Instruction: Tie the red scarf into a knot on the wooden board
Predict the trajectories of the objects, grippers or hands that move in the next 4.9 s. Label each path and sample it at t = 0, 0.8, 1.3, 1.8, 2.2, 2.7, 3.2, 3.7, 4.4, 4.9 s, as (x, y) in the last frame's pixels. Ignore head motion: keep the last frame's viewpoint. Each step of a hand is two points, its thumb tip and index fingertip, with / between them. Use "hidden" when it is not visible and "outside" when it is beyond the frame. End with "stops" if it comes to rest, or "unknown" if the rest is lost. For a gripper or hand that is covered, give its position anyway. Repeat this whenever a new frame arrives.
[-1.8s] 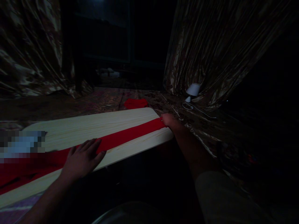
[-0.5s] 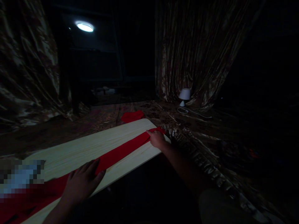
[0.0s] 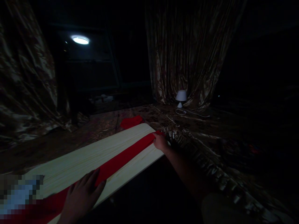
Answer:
right hand: (155, 140)/(153, 133) (158, 138)/(155, 140) (156, 134)/(154, 135) (153, 138)/(151, 131) (148, 137)/(147, 134) (150, 131)/(154, 126) (159, 130)/(161, 123) (146, 140)/(144, 137) (151, 142)/(149, 140) (157, 138)/(156, 136)

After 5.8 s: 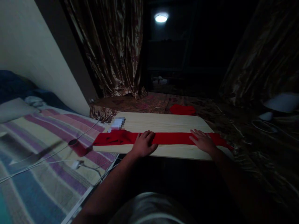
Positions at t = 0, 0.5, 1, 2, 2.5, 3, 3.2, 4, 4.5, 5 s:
long red scarf: (161, 138) (155, 138) (152, 138) (146, 138) (146, 138) (146, 138) (146, 138) (153, 140) (155, 140) (156, 140)
left hand: (156, 144)/(155, 133) (118, 140)/(109, 131) (122, 138)/(110, 128) (96, 137)/(96, 132) unknown
right hand: (191, 137)/(191, 131) (192, 136)/(193, 131) (190, 135)/(190, 130) (171, 139)/(171, 132) unknown

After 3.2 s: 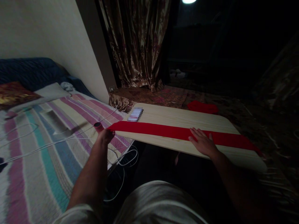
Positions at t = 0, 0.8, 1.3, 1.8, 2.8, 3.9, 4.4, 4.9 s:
long red scarf: (164, 131) (170, 134) (173, 134) stops
right hand: (190, 136)/(190, 129) (195, 140)/(195, 131) (211, 148)/(206, 145) (214, 142)/(209, 137) (220, 141)/(216, 134) (218, 140)/(215, 129) (231, 144)/(234, 137) (255, 147)/(255, 139)

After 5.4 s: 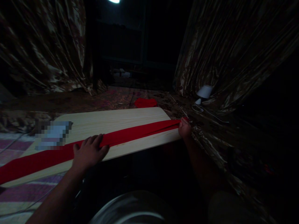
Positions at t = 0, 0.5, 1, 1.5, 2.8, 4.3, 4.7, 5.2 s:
long red scarf: (117, 138) (117, 138) (115, 137) (118, 137) (118, 140) (125, 120) (122, 118) (119, 112)
right hand: (181, 124)/(179, 120) (183, 121)/(179, 120) (182, 128)/(180, 127) (166, 125)/(166, 119) (151, 132)/(148, 125) (136, 125)/(135, 120) (123, 129)/(122, 124) (130, 115)/(123, 110)

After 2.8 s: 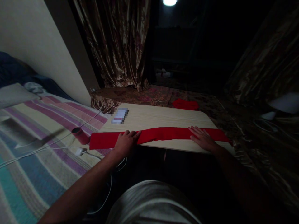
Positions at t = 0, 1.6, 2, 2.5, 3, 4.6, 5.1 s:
long red scarf: (159, 133) (167, 118) (165, 115) (164, 109) (165, 114) (170, 115) (170, 114)
left hand: (133, 142)/(141, 131) (145, 115)/(141, 107) (150, 115)/(149, 111) (161, 122)/(162, 119) (154, 114)/(153, 112) (154, 120)/(155, 115) (154, 119)/(154, 115)
right hand: (191, 136)/(188, 129) (177, 125)/(176, 120) (164, 125)/(164, 120) (173, 114)/(168, 108) (171, 118)/(166, 116) unknown

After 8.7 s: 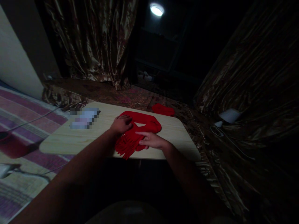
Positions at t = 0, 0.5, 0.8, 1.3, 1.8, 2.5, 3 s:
left hand: (132, 123)/(133, 118) (146, 141)/(140, 124) (143, 140)/(145, 129) (142, 142)/(143, 131) (144, 129)/(140, 127) (140, 126)/(136, 120) (139, 122)/(134, 121)
right hand: (138, 142)/(135, 133) (150, 132)/(146, 128) (154, 127)/(152, 125) (159, 122)/(157, 118) (159, 123)/(158, 122) (153, 129)/(151, 123) (155, 129)/(154, 123)

